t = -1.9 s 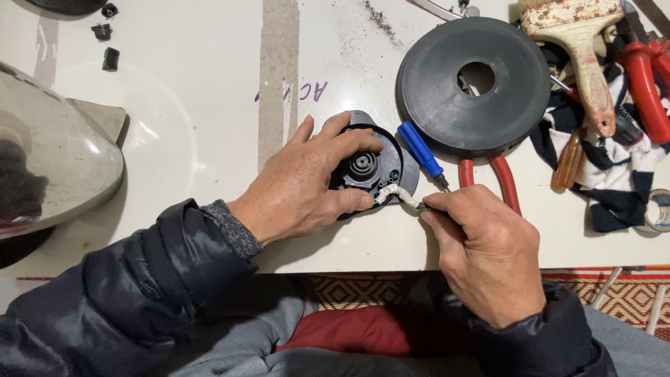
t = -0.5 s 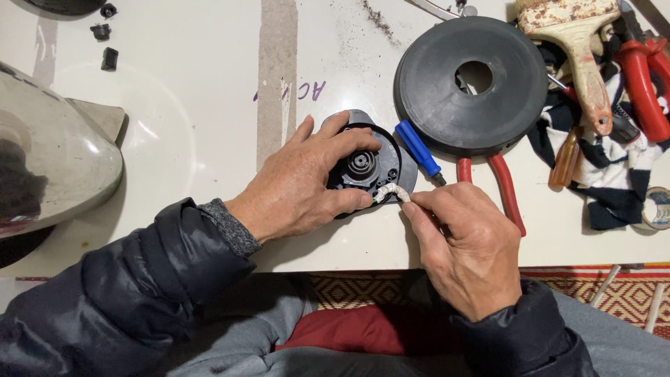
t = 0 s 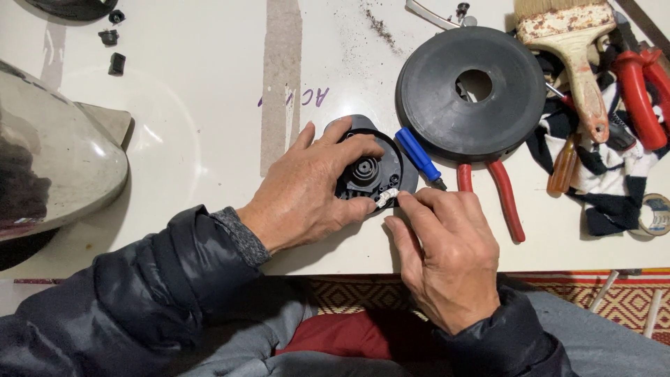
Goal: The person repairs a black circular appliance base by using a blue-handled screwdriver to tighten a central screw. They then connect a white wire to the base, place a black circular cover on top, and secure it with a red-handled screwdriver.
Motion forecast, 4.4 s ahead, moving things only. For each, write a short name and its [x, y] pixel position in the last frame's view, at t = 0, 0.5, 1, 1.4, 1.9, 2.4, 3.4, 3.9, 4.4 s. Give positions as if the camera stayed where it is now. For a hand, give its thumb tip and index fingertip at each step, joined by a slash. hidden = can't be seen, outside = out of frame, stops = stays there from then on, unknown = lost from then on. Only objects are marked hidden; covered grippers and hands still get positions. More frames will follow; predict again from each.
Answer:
black power cord with white sleeve: [392, 196] [435, 215] [386, 195] [383, 194] [382, 194] [379, 191] [468, 252] [464, 244] [446, 226]
left hand: [371, 206]/[381, 155] [367, 205]/[378, 156] [365, 201]/[372, 156] [370, 196]/[375, 155] [352, 200]/[375, 149] stops
right hand: [391, 215]/[401, 194] [465, 183]/[482, 157] [386, 217]/[390, 193] [393, 215]/[379, 199] [402, 221]/[380, 197] [381, 197]/[382, 196] [380, 201]/[389, 195] [382, 200]/[390, 201] [380, 203]/[387, 201]

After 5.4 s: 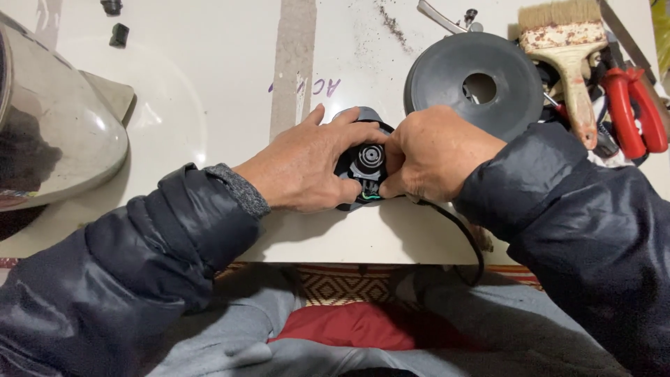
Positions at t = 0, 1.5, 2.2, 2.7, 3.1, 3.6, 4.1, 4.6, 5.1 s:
black power cord with white sleeve: [450, 216] hidden [424, 206] stops
left hand: [351, 189]/[390, 145] [362, 200]/[391, 146] [364, 196]/[382, 137] [363, 197]/[377, 134] [364, 196]/[376, 131] [368, 196]/[377, 130] [366, 187]/[377, 136] stops
right hand: [389, 191]/[397, 188] [384, 192]/[401, 188] [442, 216]/[445, 183] [420, 217]/[420, 179] [437, 196]/[440, 159] [471, 177]/[478, 132] [471, 182]/[476, 136] [465, 188]/[469, 145] [468, 181]/[473, 142]

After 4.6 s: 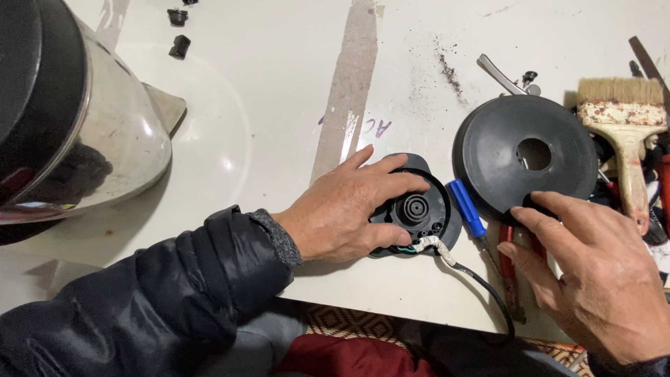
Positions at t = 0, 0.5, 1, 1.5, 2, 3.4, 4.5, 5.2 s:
black round cover with center hole: [527, 159] [527, 159] [527, 159] [527, 159] [525, 161] [503, 179] [407, 193] [395, 201]
black kettle base with central connector: [415, 208] [416, 209] [417, 211] [418, 213] [414, 214] [417, 228] stops
left hand: [410, 241]/[427, 188] [412, 245]/[430, 190] [408, 255]/[430, 189] [406, 269]/[431, 185] [403, 271]/[423, 180] [433, 177]/[407, 118] [366, 217]/[367, 174] [364, 226]/[356, 178]
right hand: [509, 254]/[520, 212] [516, 249]/[528, 211] [523, 229]/[538, 178] [511, 232]/[533, 166] [481, 239]/[511, 172] [503, 280]/[530, 182] [498, 239]/[491, 185] [465, 248]/[478, 192]

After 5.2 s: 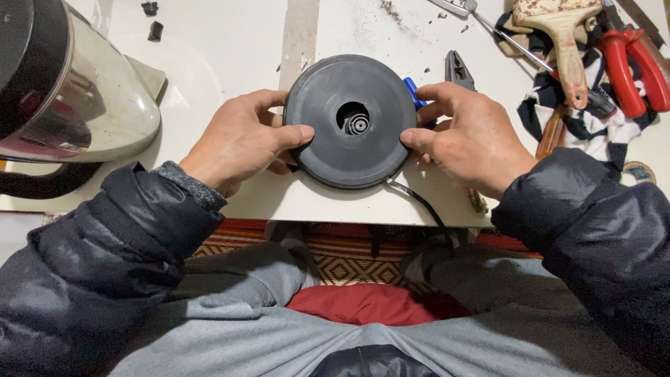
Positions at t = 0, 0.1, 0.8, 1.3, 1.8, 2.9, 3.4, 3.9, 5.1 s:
black round cover with center hole: [350, 121] [350, 122] [353, 123] [356, 126] [358, 128] [360, 134] [359, 136] stops
left hand: [311, 132]/[306, 100] [312, 130]/[304, 101] [323, 128]/[294, 98] [330, 131]/[301, 100] [333, 135]/[302, 106] [335, 137]/[302, 106] [333, 138]/[302, 107] [334, 144]/[300, 112] [352, 155]/[318, 84]
right hand: [404, 139]/[414, 93] [403, 139]/[415, 92] [402, 138]/[418, 93] [409, 138]/[421, 103] [406, 138]/[422, 102] [393, 146]/[419, 107] [383, 156]/[419, 105] [381, 162]/[415, 102] [383, 159]/[406, 99]

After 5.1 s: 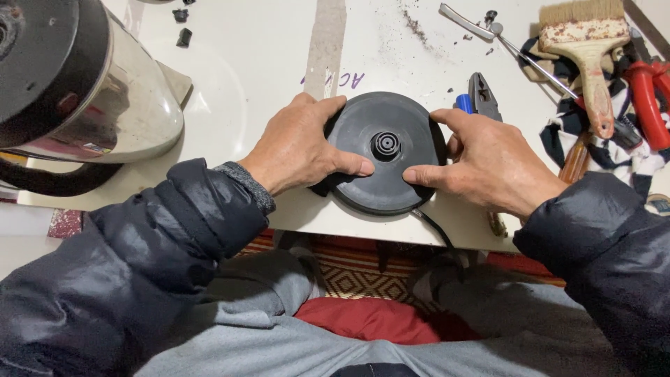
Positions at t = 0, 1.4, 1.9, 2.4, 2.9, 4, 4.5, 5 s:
black round cover with center hole: [384, 152] [383, 149] [383, 147] [384, 135] [407, 120] [428, 108] [430, 91] [436, 98]
black kettle base with central connector: [386, 145] [391, 142] [391, 138] [390, 124] [414, 107] [440, 91] [441, 75] [444, 87]
black power cord with white sleeve: [437, 228] [437, 228] [437, 228] [444, 222] [447, 223] [444, 216] [428, 199] [440, 205]
left hand: [374, 168]/[342, 95] [369, 152]/[355, 134] [374, 143]/[370, 139] [371, 130]/[373, 123] [388, 112]/[382, 105] [398, 80]/[400, 90] [421, 168]/[411, 113] [431, 167]/[418, 126]
right hand: [405, 174]/[429, 115] [406, 174]/[431, 120] [410, 168]/[431, 115] [421, 149]/[443, 107] [437, 139]/[437, 107] [464, 110]/[466, 101] [460, 93]/[467, 98] [481, 92]/[484, 106]

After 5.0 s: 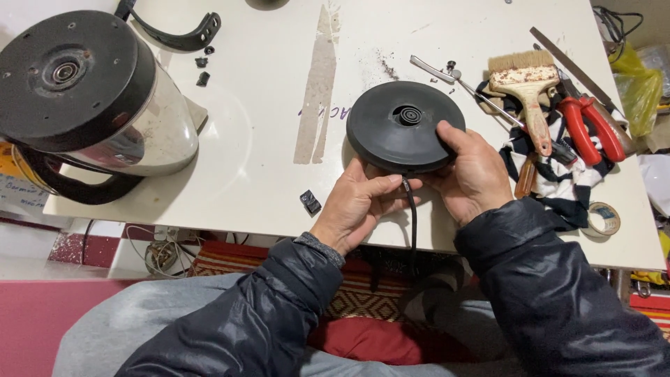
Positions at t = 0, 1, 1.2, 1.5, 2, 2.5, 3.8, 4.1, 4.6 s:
black round cover with center hole: [406, 126] [394, 130] [393, 129] [397, 129] [398, 131] [401, 132] [415, 130] stops
black power cord with white sleeve: [412, 209] [410, 204] [409, 207] [405, 205] [406, 205] [404, 206] [401, 214] stops
left hand: [403, 178]/[393, 147] [398, 174]/[383, 137] [396, 174]/[384, 140] [393, 172]/[383, 143] [395, 173]/[384, 143] [396, 177]/[387, 147] [403, 185]/[401, 185] [403, 187]/[398, 188] [406, 193]/[402, 194]
right hand: [442, 122]/[446, 133] [440, 124]/[438, 149] [436, 125]/[433, 150] [435, 125]/[428, 145] [438, 133]/[427, 143] [424, 141]/[428, 147] [432, 150]/[450, 150] [430, 149]/[450, 149] [425, 149]/[449, 137]

